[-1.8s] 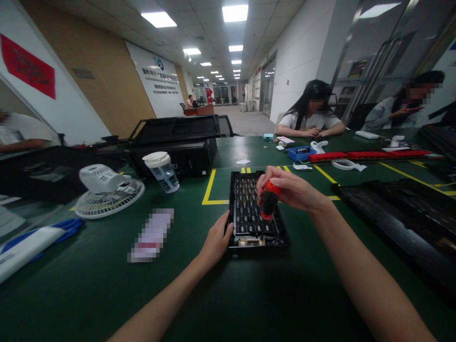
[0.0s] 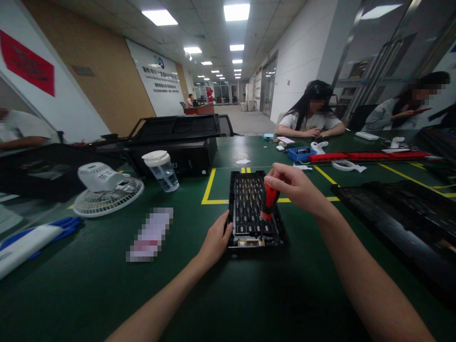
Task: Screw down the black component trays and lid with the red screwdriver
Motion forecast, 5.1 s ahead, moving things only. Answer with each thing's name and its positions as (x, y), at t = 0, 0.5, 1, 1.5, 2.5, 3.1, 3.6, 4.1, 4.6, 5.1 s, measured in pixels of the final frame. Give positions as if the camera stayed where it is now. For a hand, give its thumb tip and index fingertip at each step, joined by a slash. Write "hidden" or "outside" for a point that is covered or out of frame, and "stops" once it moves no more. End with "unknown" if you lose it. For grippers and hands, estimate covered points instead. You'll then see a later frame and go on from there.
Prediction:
right hand: (266, 179)/(279, 187) (265, 177)/(279, 185) (265, 177)/(279, 186) (265, 175)/(281, 186) (267, 178)/(276, 183) (264, 178)/(261, 189) (268, 178)/(263, 190) (264, 179)/(263, 184) stops

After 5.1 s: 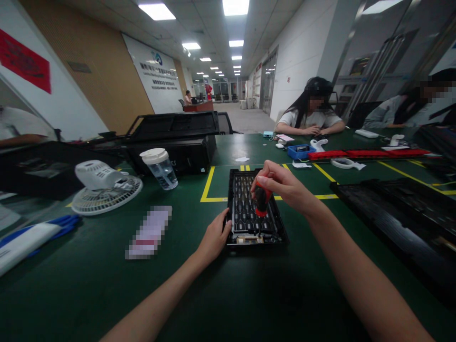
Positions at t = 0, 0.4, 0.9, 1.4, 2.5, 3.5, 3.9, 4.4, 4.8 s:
right hand: (258, 179)/(264, 182) (258, 179)/(267, 182) (258, 179)/(269, 182) (258, 177)/(270, 182) (256, 176)/(272, 182) (259, 178)/(250, 182) (258, 182)/(262, 192) (267, 178)/(264, 192) (266, 181)/(259, 187)

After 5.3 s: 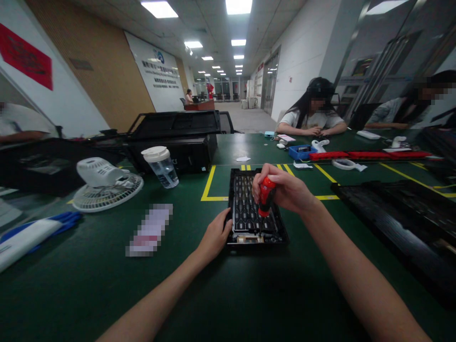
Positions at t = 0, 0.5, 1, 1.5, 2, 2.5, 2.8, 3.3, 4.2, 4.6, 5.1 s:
right hand: (270, 179)/(266, 181) (271, 178)/(271, 179) (270, 181)/(272, 181) (269, 182)/(274, 182) (269, 181)/(274, 183) (268, 181)/(274, 183) (268, 181)/(274, 182) (266, 181)/(274, 184) (265, 174)/(275, 180) (267, 172)/(280, 180) (268, 172)/(283, 179)

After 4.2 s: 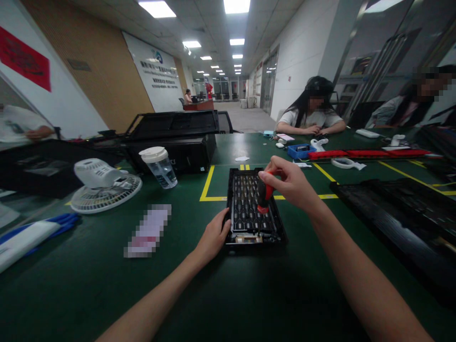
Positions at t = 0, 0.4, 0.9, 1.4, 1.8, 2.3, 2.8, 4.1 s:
right hand: (261, 174)/(272, 180) (263, 172)/(276, 179) (265, 171)/(279, 178) (264, 171)/(278, 180) (262, 174)/(271, 179) (261, 175)/(253, 179) (267, 178)/(260, 186) (270, 182)/(264, 184)

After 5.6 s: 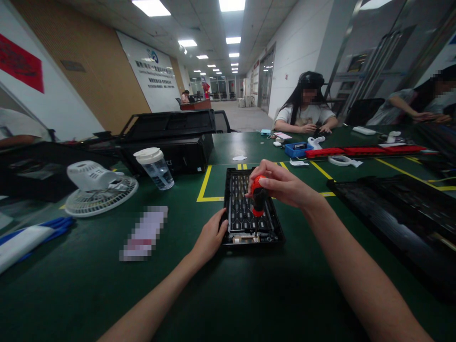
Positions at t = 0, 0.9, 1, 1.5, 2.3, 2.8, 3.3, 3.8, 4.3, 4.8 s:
red and black screwdriver: (258, 201) (273, 184) (274, 183) (279, 183) (289, 183) (295, 192) (296, 194) (294, 197) (287, 204) (282, 205)
left hand: (227, 221)/(227, 209) (235, 218)/(239, 215) (240, 218)/(244, 216) (245, 217)/(247, 216) (241, 219)/(246, 212) (247, 234)/(248, 225) (246, 233)/(248, 226) (244, 232)/(248, 226) (246, 237)/(251, 225) (243, 240)/(246, 223)
right hand: (260, 182)/(259, 179) (291, 145)/(278, 158) (293, 144)/(281, 158) (292, 149)/(287, 159) (308, 142)/(303, 156) (333, 141)/(327, 163) (333, 140)/(328, 168) (336, 141)/(328, 173) (323, 159)/(319, 189) (321, 157)/(312, 187)

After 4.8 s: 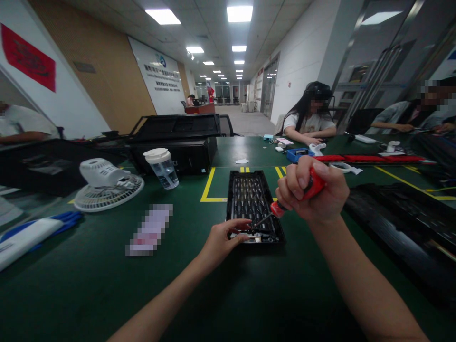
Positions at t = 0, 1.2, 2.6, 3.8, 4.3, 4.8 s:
red and black screwdriver: (287, 200) (264, 194) (243, 201) (240, 203) (238, 206) (234, 203)
left hand: (247, 237)/(250, 222) (226, 219)/(227, 208) (225, 219)/(228, 209) (226, 218)/(228, 209) (226, 219)/(231, 214) (226, 219)/(230, 215)
right hand: (320, 162)/(313, 186) (274, 160)/(274, 177) (241, 174)/(241, 186) (234, 180)/(237, 192) (232, 185)/(233, 197) (239, 182)/(226, 195)

